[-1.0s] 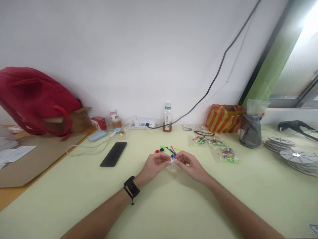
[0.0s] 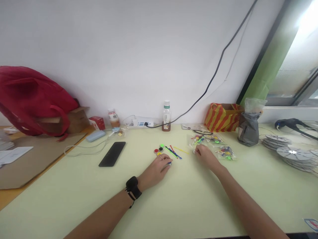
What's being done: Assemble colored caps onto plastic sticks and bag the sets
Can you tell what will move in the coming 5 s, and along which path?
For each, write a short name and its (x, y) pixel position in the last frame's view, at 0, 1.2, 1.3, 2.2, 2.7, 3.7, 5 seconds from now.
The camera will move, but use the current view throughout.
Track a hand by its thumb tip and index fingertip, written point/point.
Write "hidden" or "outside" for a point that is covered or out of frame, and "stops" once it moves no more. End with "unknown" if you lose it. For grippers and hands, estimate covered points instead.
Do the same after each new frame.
blue round cap: (169, 163) (167, 157) (168, 157) (167, 159) (167, 163) (167, 157) (174, 158)
blue plastic stick: (175, 154) (171, 157) (168, 158) (166, 161) (166, 164) (167, 160) (175, 159)
left hand: (170, 166)/(175, 163) (172, 164)/(170, 156) (172, 163)/(170, 156) (170, 164)/(169, 158) (170, 165)/(169, 163) (167, 159)/(167, 154) (169, 160)/(169, 154)
right hand: (197, 152)/(197, 155) (177, 156)/(178, 160) (175, 159)/(176, 163) (174, 160)/(174, 162) (171, 162)/(171, 162) (178, 161)/(173, 148) (175, 158)/(175, 159)

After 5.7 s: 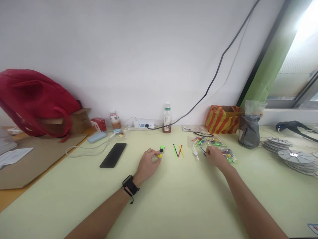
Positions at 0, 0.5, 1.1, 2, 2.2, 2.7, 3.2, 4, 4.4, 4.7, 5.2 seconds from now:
blue round cap: (193, 156) (206, 153) stops
yellow round cap: (160, 156) (165, 160) (166, 158) (169, 160) (168, 162) (169, 163) (171, 162) (171, 160) (171, 160) (181, 151) (187, 158)
yellow plastic stick: (182, 152) (181, 150) (179, 148) (171, 159) (169, 161) (171, 163) (173, 165) (172, 163) (172, 164) (182, 150) (186, 157)
left hand: (160, 158)/(162, 155) (165, 162)/(167, 161) (169, 162)/(167, 158) (171, 165)/(171, 159) (171, 165)/(170, 161) (173, 168)/(171, 166) (171, 164)/(171, 160) (171, 164)/(170, 159) (171, 165)/(170, 161) (164, 155)/(164, 151) (158, 159)/(159, 153)
right hand: (209, 155)/(208, 157) (184, 157)/(183, 159) (184, 152)/(181, 153) (176, 163)/(172, 163) (175, 163)/(174, 167) (174, 162)/(174, 163) (179, 157)/(175, 155) (173, 164)/(174, 166) (171, 163)/(172, 165) (183, 152)/(183, 154) (191, 159)/(190, 164)

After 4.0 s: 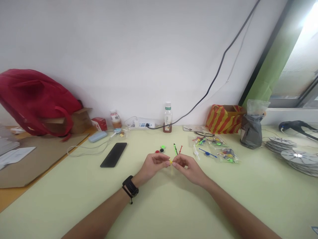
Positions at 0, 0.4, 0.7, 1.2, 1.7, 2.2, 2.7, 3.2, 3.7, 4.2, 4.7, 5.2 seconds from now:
yellow round cap: (171, 161) (171, 160) (182, 151) (188, 158) (189, 157) (190, 155) (191, 153) stops
yellow plastic stick: (172, 164) (172, 165) (182, 150) (187, 157) (186, 151) (189, 152) (195, 154) stops
red round cap: (157, 152) (157, 152) (157, 153) (158, 154) (163, 160) (164, 157) (168, 160) (169, 161) (170, 164) (173, 162) stops
red plastic stick: (180, 150) (180, 150) (180, 150) (180, 150) (180, 150) (179, 157) (170, 160) (169, 162) (171, 165) (174, 163) stops
left hand: (171, 164)/(170, 159) (172, 166)/(170, 161) (165, 155)/(165, 151) (159, 159)/(160, 153) (164, 164)/(165, 163) (167, 159)/(167, 157) (173, 167)/(173, 158) (173, 165)/(174, 161) (173, 167)/(174, 165) (172, 165)/(172, 161) stops
right hand: (173, 164)/(174, 166) (171, 163)/(173, 165) (184, 153)/(183, 154) (191, 160)/(190, 164) (192, 154)/(188, 152) (183, 156)/(181, 159) (176, 160)/(174, 163) (176, 163)/(172, 161) (177, 159)/(175, 158) (179, 157)/(176, 148) (180, 157)/(189, 171) (174, 162)/(173, 158)

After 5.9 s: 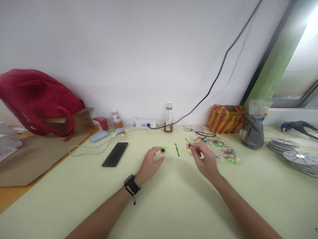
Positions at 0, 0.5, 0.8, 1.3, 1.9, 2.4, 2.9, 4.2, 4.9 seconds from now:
red round cap: (190, 146) (188, 161) (190, 155) hidden hidden hidden hidden hidden (191, 155)
red plastic stick: (191, 147) (186, 160) (189, 154) (191, 155) stops
black round cap: (163, 150) (164, 151) (166, 159) (168, 165) (170, 166) (168, 163) (167, 159) (169, 158) (171, 162)
black plastic stick: (177, 149) (177, 149) (177, 149) (177, 149) (184, 161) (181, 163) (179, 158) (176, 159) (170, 164)
left hand: (164, 157)/(165, 149) (165, 162)/(167, 152) (167, 163)/(170, 160) (171, 168)/(173, 164) (173, 169)/(174, 166) (171, 167)/(173, 163) (172, 164)/(171, 158) (174, 170)/(173, 156) (174, 166)/(176, 160)
right hand: (192, 149)/(189, 148) (188, 162)/(189, 167) (192, 157)/(191, 162) (183, 161)/(182, 164) (188, 157)/(186, 162) (184, 160)/(182, 163) (182, 158)/(177, 157) (181, 158)/(180, 159) (176, 164)/(177, 162)

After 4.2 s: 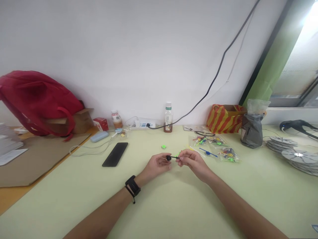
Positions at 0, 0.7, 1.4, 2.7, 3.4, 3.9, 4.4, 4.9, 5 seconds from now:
black round cap: (168, 157) (170, 162) (173, 165) (172, 162) stops
black plastic stick: (174, 158) (169, 163) (173, 167) (174, 163) stops
left hand: (173, 169)/(173, 156) (173, 165)/(176, 159) (175, 167)/(178, 164) (173, 164)/(172, 160) stops
right hand: (180, 158)/(180, 159) (175, 163)/(177, 162) (178, 159)/(177, 158) (175, 163)/(176, 166) (178, 160)/(185, 168) (176, 165)/(176, 168) (178, 159)/(186, 175) (174, 164)/(174, 164) (174, 164)/(174, 163)

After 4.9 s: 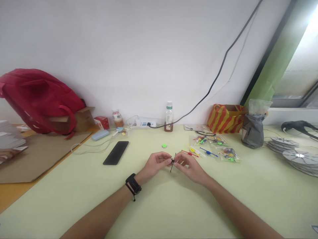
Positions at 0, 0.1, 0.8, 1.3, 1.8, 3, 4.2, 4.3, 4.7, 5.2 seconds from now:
black round cap: (172, 161) (172, 161) (187, 148) (186, 162) (188, 154) (189, 153) (189, 153) (189, 153) (189, 153) hidden
black plastic stick: (173, 163) (173, 163) (188, 148) (184, 160) (186, 152) (188, 153) (188, 153) (188, 153) (188, 153) hidden
green round cap: (164, 146) (164, 146) (164, 146) (164, 146) (164, 146) (162, 153) (172, 160) (172, 161) (172, 162) (172, 163)
green plastic stick: (179, 155) (179, 155) (179, 155) (179, 155) hidden (171, 168) (171, 161) (171, 161) (172, 162) (175, 162)
left hand: (172, 161)/(173, 159) (172, 161)/(173, 159) (168, 159)/(169, 154) (168, 161)/(168, 147) (167, 162)/(168, 147) (166, 155)/(164, 153) (175, 166)/(176, 158) (175, 166)/(177, 160) (174, 166)/(176, 161) (174, 166)/(174, 164)
right hand: (174, 163)/(175, 163) (174, 163)/(174, 162) (190, 150)/(186, 149) (188, 162)/(189, 167) (190, 155)/(187, 157) (180, 166)/(176, 169) (176, 161)/(175, 160) (175, 161)/(175, 160) (176, 160)/(176, 158) (177, 158)/(177, 156)

